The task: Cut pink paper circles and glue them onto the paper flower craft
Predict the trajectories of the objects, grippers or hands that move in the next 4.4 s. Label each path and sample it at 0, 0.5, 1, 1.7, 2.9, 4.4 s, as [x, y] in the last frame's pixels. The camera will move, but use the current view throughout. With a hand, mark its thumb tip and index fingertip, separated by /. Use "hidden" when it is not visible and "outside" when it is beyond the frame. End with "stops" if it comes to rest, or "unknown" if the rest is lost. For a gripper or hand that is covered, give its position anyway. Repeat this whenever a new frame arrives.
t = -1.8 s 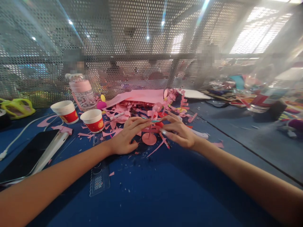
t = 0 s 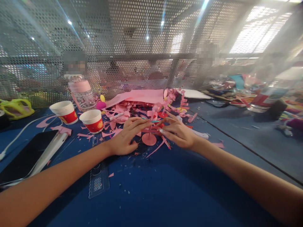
right hand: [162, 131]/[162, 139] [162, 133]/[159, 137] [163, 132]/[162, 137] [164, 122]/[166, 130] [164, 121]/[165, 111] [161, 130]/[158, 138]

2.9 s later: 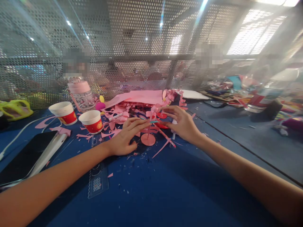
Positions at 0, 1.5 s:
right hand: [163, 121]/[164, 111] [160, 130]/[157, 138]

